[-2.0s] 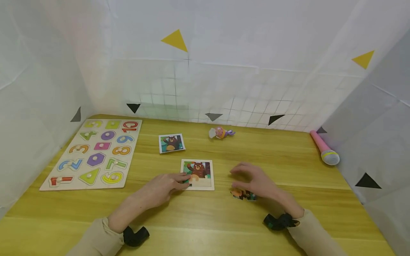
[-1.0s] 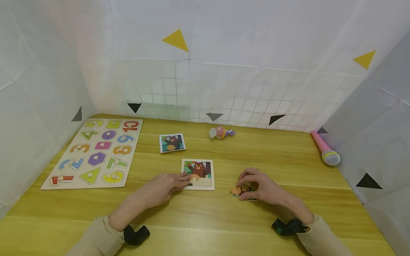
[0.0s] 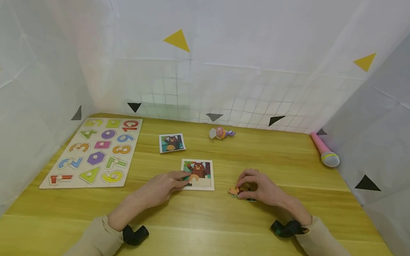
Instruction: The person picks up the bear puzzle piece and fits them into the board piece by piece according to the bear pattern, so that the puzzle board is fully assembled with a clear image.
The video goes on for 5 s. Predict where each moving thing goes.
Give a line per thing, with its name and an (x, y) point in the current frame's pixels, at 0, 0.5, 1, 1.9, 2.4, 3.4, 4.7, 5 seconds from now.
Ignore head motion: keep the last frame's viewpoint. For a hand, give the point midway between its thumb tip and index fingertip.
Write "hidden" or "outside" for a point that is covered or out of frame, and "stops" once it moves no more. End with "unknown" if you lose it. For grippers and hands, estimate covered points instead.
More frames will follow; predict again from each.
orange and brown bear belly puzzle piece: (235, 191) (233, 188) (216, 182) (197, 180) stops
left hand: (191, 185) (191, 183) (191, 184) (191, 184) (192, 184) (191, 186) (196, 189) (199, 188)
right hand: (242, 193) (239, 189) (220, 184) (200, 184) (200, 184) (203, 185) (205, 182) (205, 182)

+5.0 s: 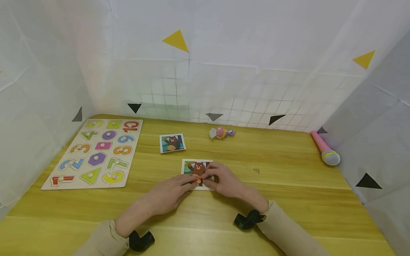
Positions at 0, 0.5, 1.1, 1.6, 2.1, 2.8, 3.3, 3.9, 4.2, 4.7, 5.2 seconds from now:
teal and dark corner puzzle piece: hidden hidden (251, 195) (251, 195) (251, 194) (239, 187) (210, 181) stops
right hand: (206, 182) (206, 181) (235, 180) (255, 190) (258, 196) (245, 189) (217, 184) (212, 181) stops

